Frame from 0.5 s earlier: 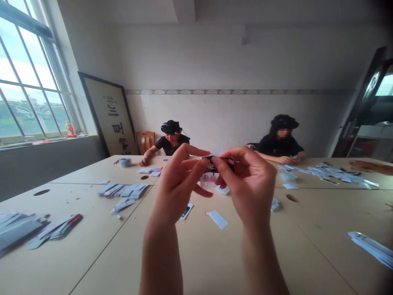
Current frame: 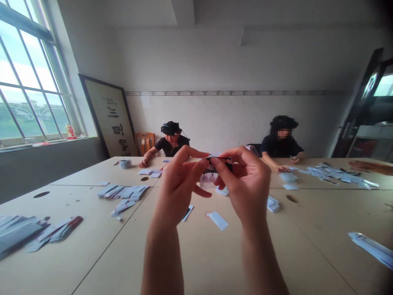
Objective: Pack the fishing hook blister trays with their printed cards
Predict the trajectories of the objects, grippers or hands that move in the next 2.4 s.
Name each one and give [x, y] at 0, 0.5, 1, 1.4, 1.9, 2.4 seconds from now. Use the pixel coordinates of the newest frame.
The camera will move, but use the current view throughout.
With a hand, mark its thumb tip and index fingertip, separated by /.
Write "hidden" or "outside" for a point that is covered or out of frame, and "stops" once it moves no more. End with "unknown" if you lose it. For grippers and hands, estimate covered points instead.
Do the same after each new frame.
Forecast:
hook blister tray with black card attached: [214, 172] [207, 169] stops
left hand: [211, 161]/[207, 162] [201, 159]/[198, 160] [202, 160]/[199, 160] [200, 160]/[199, 160] [195, 159]/[194, 160] [195, 159]/[196, 159]
right hand: [213, 159]/[219, 163] [211, 156]/[225, 161] [217, 155]/[225, 162] [217, 154]/[229, 158] [216, 160]/[219, 151] [216, 155]/[216, 153]

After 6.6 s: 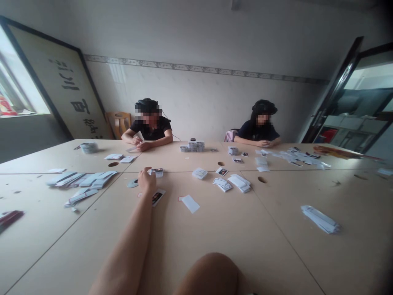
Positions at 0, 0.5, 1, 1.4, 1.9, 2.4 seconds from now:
left hand: [155, 169]/[151, 168] [151, 153]/[151, 149] [161, 195]/[160, 188] [161, 209]/[161, 200] [159, 210]/[158, 205] [159, 211]/[157, 207]

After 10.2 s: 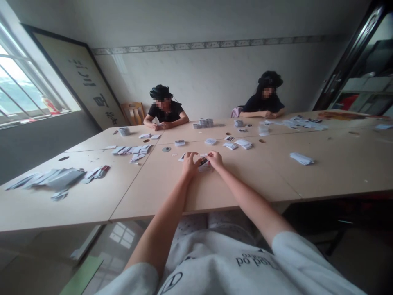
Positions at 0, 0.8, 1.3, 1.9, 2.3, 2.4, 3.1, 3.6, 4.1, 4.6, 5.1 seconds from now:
black printed card: [202, 161] [200, 156] [201, 156] [199, 156] [197, 155] [197, 154] [198, 157] stops

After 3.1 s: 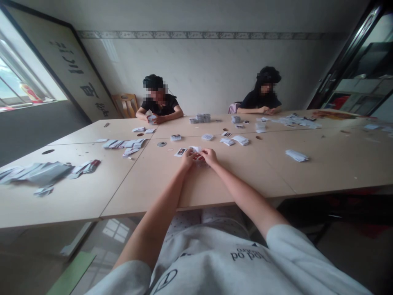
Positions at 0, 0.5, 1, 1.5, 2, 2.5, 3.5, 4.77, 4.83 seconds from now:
white card backing paper: [198, 150] [198, 150] [198, 150] [202, 149] [202, 149] [202, 148] [204, 149] [212, 145] [214, 145]
right hand: [197, 151]/[197, 151] [198, 151]/[198, 151] [198, 150]/[198, 150] [201, 148]/[201, 148] [202, 147]/[202, 148] [203, 147]/[203, 147] [206, 146]/[206, 146] [216, 143]/[216, 144] [219, 142]/[219, 143]

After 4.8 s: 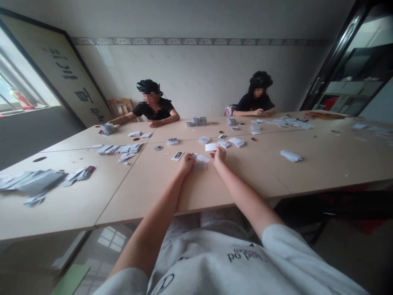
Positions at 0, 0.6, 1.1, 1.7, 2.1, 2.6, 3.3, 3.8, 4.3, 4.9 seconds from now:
clear fishing hook blister tray: [200, 165] [200, 165] [200, 165] [199, 167] [195, 165] [196, 165] [194, 156] [193, 148] [172, 98] [176, 105]
black printed card: [195, 157] [195, 157] [195, 156] [195, 157] [193, 157] [194, 156] [204, 149] [194, 117] [213, 93] [215, 94]
white card backing paper: [211, 147] [236, 142] [237, 141] [236, 142] [236, 142] [236, 142] [236, 142] [236, 142] hidden hidden
right hand: [215, 145]/[216, 146] [239, 140]/[240, 140] [240, 137]/[242, 137] [202, 142]/[204, 141] [189, 151]/[191, 147] [192, 154]/[193, 152] [200, 145]/[202, 143] [192, 111]/[194, 114] [211, 89]/[214, 88] [214, 90]/[220, 84]

